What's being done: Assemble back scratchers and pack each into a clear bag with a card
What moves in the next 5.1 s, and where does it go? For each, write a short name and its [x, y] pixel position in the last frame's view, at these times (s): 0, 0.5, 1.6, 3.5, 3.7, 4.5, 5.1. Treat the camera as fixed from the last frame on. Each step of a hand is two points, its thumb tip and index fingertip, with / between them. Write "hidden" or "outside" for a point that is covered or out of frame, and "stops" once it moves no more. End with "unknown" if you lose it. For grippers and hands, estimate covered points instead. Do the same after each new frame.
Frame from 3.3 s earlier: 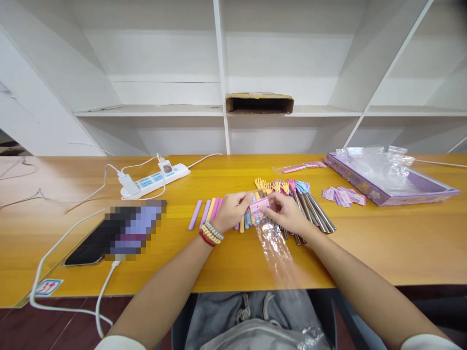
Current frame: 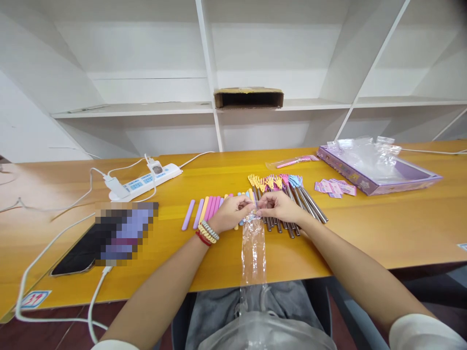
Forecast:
long clear plastic bag: [254, 261] [249, 265] [265, 185] hidden hidden hidden hidden
left hand: [255, 206]/[253, 211] [255, 208]/[256, 208] [222, 177]/[218, 175] [243, 202]/[247, 194] [243, 202]/[247, 194] [241, 201]/[244, 196] [241, 202]/[242, 198]
right hand: [258, 215]/[262, 210] [258, 209]/[262, 210] [273, 187]/[273, 183] unknown

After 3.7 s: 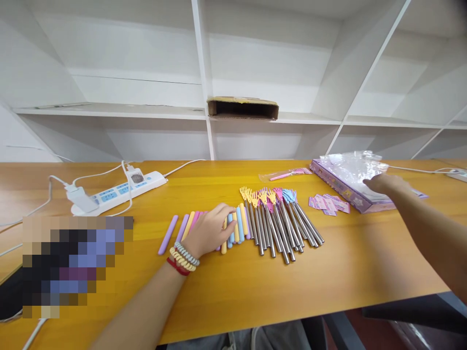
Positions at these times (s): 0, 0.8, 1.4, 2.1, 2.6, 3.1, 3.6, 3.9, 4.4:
long clear plastic bag: [285, 175] [285, 175] [285, 175] [285, 175] [285, 175] [285, 175] [280, 176] [279, 178] [279, 165]
left hand: [233, 221]/[239, 212] [232, 220]/[235, 214] [231, 221]/[233, 216] [227, 215]/[229, 213] [232, 257]/[233, 207] [236, 251]/[234, 209] [232, 229]/[230, 207] [232, 224]/[230, 206] [235, 220]/[234, 207]
right hand: [363, 181]/[373, 182] [294, 185]/[294, 182] [289, 183]/[283, 178] [304, 190]/[305, 196] [292, 200]/[298, 205] [299, 188]/[301, 194] [283, 179]/[278, 174] [284, 181]/[281, 181] [281, 171]/[277, 166]

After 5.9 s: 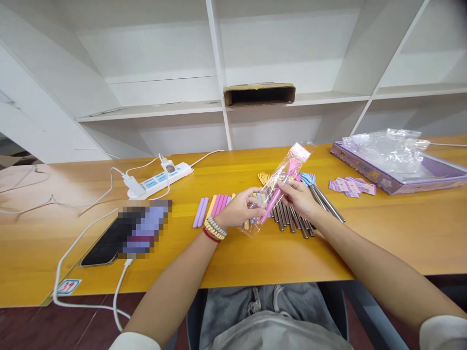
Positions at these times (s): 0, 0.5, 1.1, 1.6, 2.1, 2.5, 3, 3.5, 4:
pink telescopic back scratcher: [281, 190] [293, 176] [289, 178] [288, 180] [286, 179] [284, 180] [274, 175] [274, 184] [275, 180]
long clear plastic bag: [276, 187] [292, 171] [293, 171] [292, 172] [289, 173] [289, 173] [288, 172] [290, 174] [293, 172]
small pink card: [299, 153] [329, 153] [333, 158] [333, 157] [320, 158] [326, 160] [327, 163] [320, 161] [324, 161]
left hand: [267, 212]/[266, 193] [248, 195]/[251, 191] [252, 192]/[253, 189] [255, 193]/[256, 189] [257, 195]/[260, 198] [253, 191]/[255, 194] [237, 179]/[241, 182] [257, 194]/[254, 193] [252, 193]/[253, 191]
right hand: [280, 183]/[279, 191] [292, 172]/[292, 181] [291, 176]/[291, 181] [291, 176]/[291, 180] [289, 177]/[289, 182] [289, 176]/[289, 182] [303, 166]/[299, 173] [298, 169]/[296, 177] [303, 167]/[300, 174]

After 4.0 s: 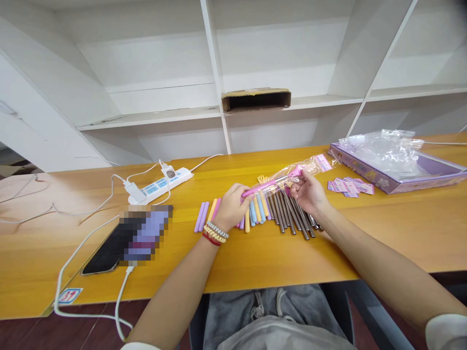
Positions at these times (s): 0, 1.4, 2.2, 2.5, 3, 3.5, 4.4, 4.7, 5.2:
pink telescopic back scratcher: [274, 183] [242, 154] [275, 169] [286, 185] [255, 160] [288, 189] [299, 221] [299, 218] [296, 226]
long clear plastic bag: [292, 174] [307, 167] [290, 220] [292, 224] [288, 216] [264, 249] [263, 257] [236, 260] [242, 255]
small pink card: [322, 162] [335, 147] [259, 171] [253, 180] [243, 182] [260, 204] [270, 200] [269, 203] [272, 205]
left hand: [252, 196]/[253, 194] [218, 174]/[227, 183] [242, 183]/[249, 187] [250, 187]/[256, 192] [232, 177]/[237, 185] [252, 190]/[255, 200] [265, 205]/[261, 217] [265, 206]/[263, 217] [267, 210]/[266, 218]
right hand: [301, 169]/[298, 176] [308, 173]/[310, 171] [281, 201]/[271, 188] [274, 208]/[266, 197] [281, 206]/[276, 197] [278, 200]/[270, 201] [274, 198]/[276, 200] [275, 203]/[278, 207] [275, 207]/[279, 210]

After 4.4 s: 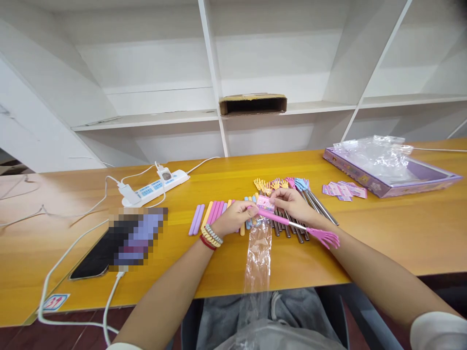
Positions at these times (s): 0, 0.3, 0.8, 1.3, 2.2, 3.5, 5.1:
pink telescopic back scratcher: [293, 225] [293, 221] [290, 229] [281, 207] [289, 227] [272, 190] [243, 174]
long clear plastic bag: [258, 261] [230, 264] [236, 259] [235, 256] [233, 266] [260, 242] [381, 155]
small pink card: [265, 203] [265, 206] [267, 209] [314, 167] hidden hidden hidden
left hand: [260, 209]/[257, 220] [260, 209]/[258, 220] [262, 213]/[261, 222] [252, 199]/[252, 208] [259, 210]/[259, 219] [236, 185]/[243, 188] [213, 176]/[217, 183]
right hand: [269, 201]/[272, 203] [271, 206]/[273, 211] [270, 210]/[274, 213] [317, 170]/[320, 174] [274, 200]/[272, 210] [297, 172]/[289, 183] [394, 168]/[400, 163]

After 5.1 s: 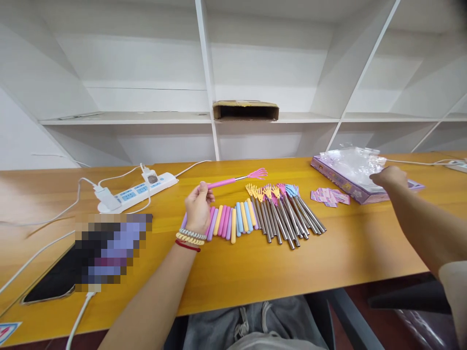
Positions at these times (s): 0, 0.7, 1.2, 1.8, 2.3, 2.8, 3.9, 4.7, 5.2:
pink telescopic back scratcher: [236, 180] [246, 185] [254, 196] [245, 198] [243, 205] [245, 207] [246, 206] [256, 185] [258, 185]
left hand: [205, 181]/[209, 188] [216, 186]/[219, 191] [229, 193]/[230, 196] [233, 203]/[233, 201] [240, 208]/[233, 206] [243, 211]/[243, 207] [247, 210]/[244, 209] [205, 193]/[207, 193] [191, 192]/[193, 191]
right hand: [372, 178]/[377, 173] [320, 169]/[320, 170] [274, 185]/[274, 191] [269, 193]/[269, 199] [261, 202]/[268, 209] [259, 205]/[266, 210] [262, 198]/[267, 208] [333, 169]/[325, 178] unknown

